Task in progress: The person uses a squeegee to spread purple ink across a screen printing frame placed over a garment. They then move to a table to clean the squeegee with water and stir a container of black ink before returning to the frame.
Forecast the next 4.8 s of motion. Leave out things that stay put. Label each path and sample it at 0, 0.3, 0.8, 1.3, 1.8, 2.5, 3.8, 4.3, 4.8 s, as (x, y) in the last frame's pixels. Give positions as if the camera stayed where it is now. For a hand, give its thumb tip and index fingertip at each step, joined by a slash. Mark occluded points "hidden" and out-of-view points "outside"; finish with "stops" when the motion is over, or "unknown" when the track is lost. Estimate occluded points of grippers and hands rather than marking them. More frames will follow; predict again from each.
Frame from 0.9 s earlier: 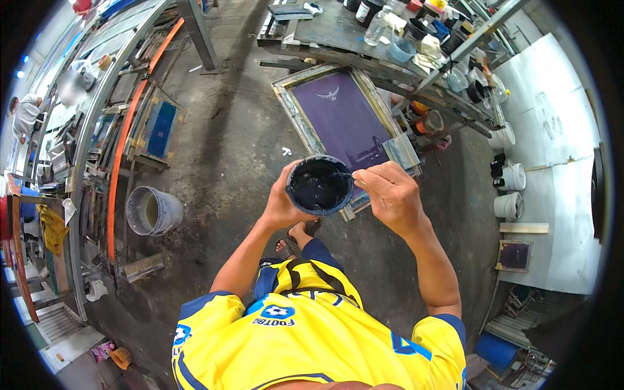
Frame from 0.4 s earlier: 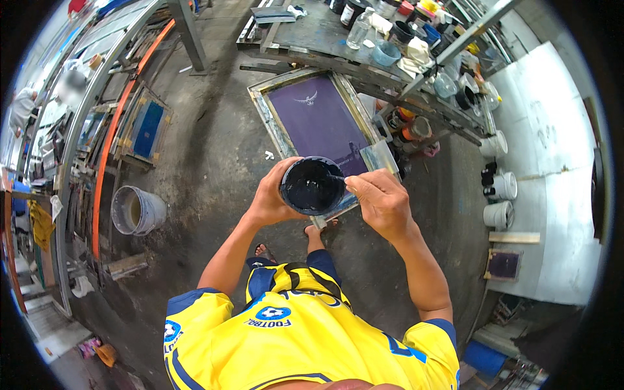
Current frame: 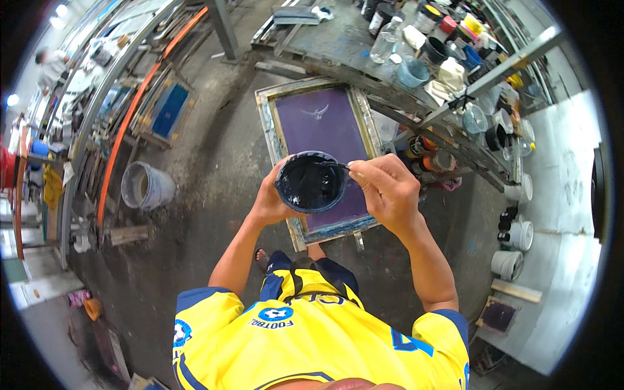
cup of black ink: (311, 182) (315, 214) (314, 285) (323, 295) (345, 261) (359, 227) (337, 209) (347, 205) (345, 204)
ink spatula with pale handle: (336, 166) (348, 197) (347, 228) (362, 240) (370, 215) (364, 205) (361, 195) stops
left hand: (312, 211)/(301, 159) (322, 237)/(302, 189) (321, 298)/(303, 257) (326, 296)/(307, 269) (347, 271)/(331, 236) (351, 239)/(344, 203) (333, 224)/(323, 195) (340, 220)/(334, 190) (340, 219)/(331, 188)
right hand: (356, 175)/(354, 163) (361, 213)/(361, 204) (364, 295)/(364, 289) (373, 289)/(373, 283) (407, 255)/(404, 249) (396, 222)/(394, 219) (388, 201)/(388, 197) (395, 202)/(398, 198) (400, 204)/(400, 199)

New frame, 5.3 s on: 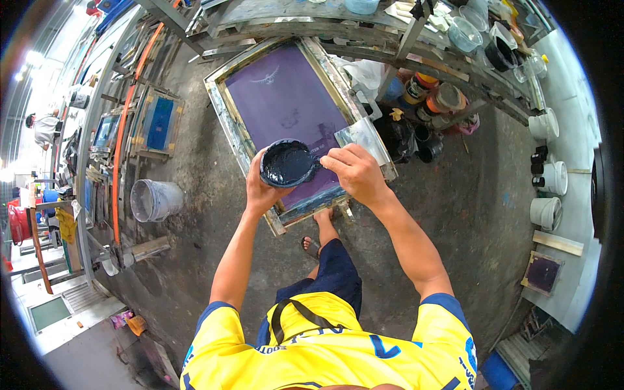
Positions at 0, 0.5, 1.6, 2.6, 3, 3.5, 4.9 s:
cup of black ink: (288, 164) (272, 167) outside outside outside hidden hidden
ink spatula with pale handle: (319, 162) (304, 163) outside outside hidden hidden hidden
purple screen printing frame: (290, 123) (290, 123) (290, 123) (295, 113) (203, 232) (179, 358) (83, 314)
metal squeegee with yellow blade: (363, 140) (363, 140) (361, 133) (259, 180) (202, 314) outside (93, 341)
left hand: (295, 182)/(270, 149) (288, 187)/(258, 154) (278, 18)/(247, 13) (230, 198)/(244, 202) (185, 345)/(194, 337) outside (85, 343)/(86, 341)
right hand: (336, 167)/(324, 159) (310, 180)/(294, 173) (370, 122)/(383, 119) (363, 89)/(370, 95) (234, 232)/(242, 228) (145, 359)/(146, 354) (69, 310)/(69, 308)

